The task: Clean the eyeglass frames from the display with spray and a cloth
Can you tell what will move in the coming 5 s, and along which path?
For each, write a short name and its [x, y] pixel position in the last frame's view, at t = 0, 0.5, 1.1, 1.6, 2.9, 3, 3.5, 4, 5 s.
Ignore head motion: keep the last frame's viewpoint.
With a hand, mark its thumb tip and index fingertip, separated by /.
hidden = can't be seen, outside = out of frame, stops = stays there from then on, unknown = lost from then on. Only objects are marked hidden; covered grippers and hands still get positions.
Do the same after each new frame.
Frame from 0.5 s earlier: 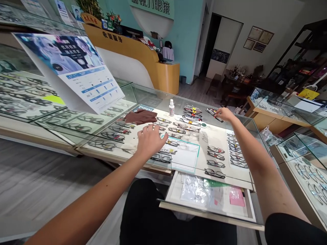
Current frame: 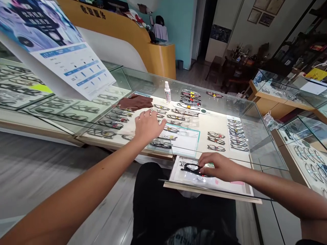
dark-framed eyeglasses: [193, 169] [205, 146] [207, 134] [214, 129] stops
right hand: [198, 172]/[199, 174] [207, 145]/[205, 146] [208, 135]/[206, 134] [217, 128]/[215, 130] [215, 128]/[216, 129] [215, 127]/[216, 127] [213, 127]/[215, 126] [218, 128]/[217, 129] [185, 183]/[207, 175]

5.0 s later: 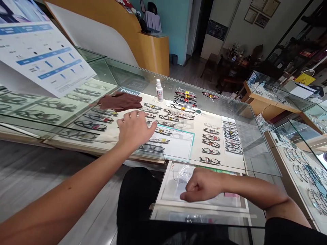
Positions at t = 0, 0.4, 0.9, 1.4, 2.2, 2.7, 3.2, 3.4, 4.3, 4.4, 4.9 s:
reddish eyeglasses with yellow tag: [211, 96] [211, 96] [209, 94] [208, 93] [196, 163] [211, 121] [212, 120] [213, 119] [209, 122] stops
right hand: [178, 201]/[203, 188] [210, 103]/[214, 105] [213, 99]/[210, 98] [213, 100]/[208, 96] [200, 173]/[193, 160] [207, 125]/[209, 121] [209, 121]/[210, 122] [209, 123]/[208, 119] [186, 163]/[176, 167] [189, 138]/[182, 139] [181, 112]/[182, 111]

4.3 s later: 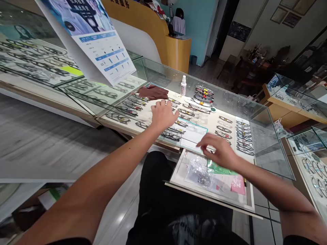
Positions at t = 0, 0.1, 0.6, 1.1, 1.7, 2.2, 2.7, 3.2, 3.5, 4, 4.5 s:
thin-framed eyeglasses with orange tag: [201, 108] [201, 108] [196, 104] [192, 111] [197, 155] [191, 141] stops
right hand: [203, 147]/[196, 149] [207, 128]/[201, 128] [199, 108]/[200, 107] [195, 114]/[197, 116] [201, 158]/[201, 160] [192, 144]/[192, 144] [189, 143]/[189, 145] [190, 143]/[191, 144] [190, 140]/[193, 135] stops

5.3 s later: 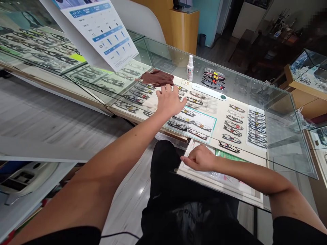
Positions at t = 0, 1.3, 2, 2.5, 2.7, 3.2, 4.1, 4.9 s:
black eyeglasses with red tag: [213, 84] [211, 83] [198, 162] [207, 122] [204, 120] stops
right hand: [180, 159]/[197, 164] [215, 85]/[214, 84] [204, 161]/[201, 161] [210, 122]/[208, 123] [207, 120]/[206, 121] [204, 119]/[203, 120] [207, 104]/[208, 110] [217, 80]/[215, 82]

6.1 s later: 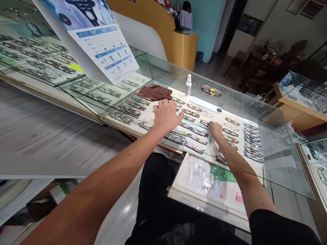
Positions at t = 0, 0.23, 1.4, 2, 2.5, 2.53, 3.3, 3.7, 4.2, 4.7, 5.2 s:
dark red eyeglasses with yellow tag: [211, 91] [211, 91] [211, 91] [210, 90] [211, 93] [211, 93] [209, 145] [212, 121] [207, 119] stops
right hand: [209, 125]/[209, 125] [207, 124]/[206, 124] [203, 159]/[208, 165] [212, 91]/[211, 92] [213, 94]/[213, 96] [213, 94]/[212, 97] [209, 144]/[208, 146] [212, 121]/[212, 123] [208, 119]/[208, 121] [208, 118]/[208, 119] [209, 116]/[208, 118]

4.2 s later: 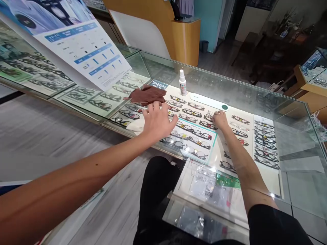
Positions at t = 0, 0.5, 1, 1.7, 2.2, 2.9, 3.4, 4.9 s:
white drawer with wooden front: [215, 192] [215, 192] [215, 192] [215, 192] [215, 192] [220, 198] [219, 196] [229, 188]
brown cleaning cloth: [148, 95] [148, 95] [148, 95] [148, 95] [148, 95] [148, 95] [148, 95] [171, 83]
left hand: [174, 114]/[168, 108] [174, 114]/[168, 108] [174, 114]/[168, 108] [175, 113]/[169, 108] [176, 113]/[171, 107] [177, 114]/[175, 111] [155, 119]/[153, 110] [160, 77]/[159, 68]
right hand: [212, 118]/[212, 120] [213, 117]/[213, 117] [214, 115]/[213, 116] [212, 112]/[212, 113] [193, 134]/[194, 134] [249, 239]/[245, 233] [269, 223]/[272, 207] [251, 176]/[265, 173]

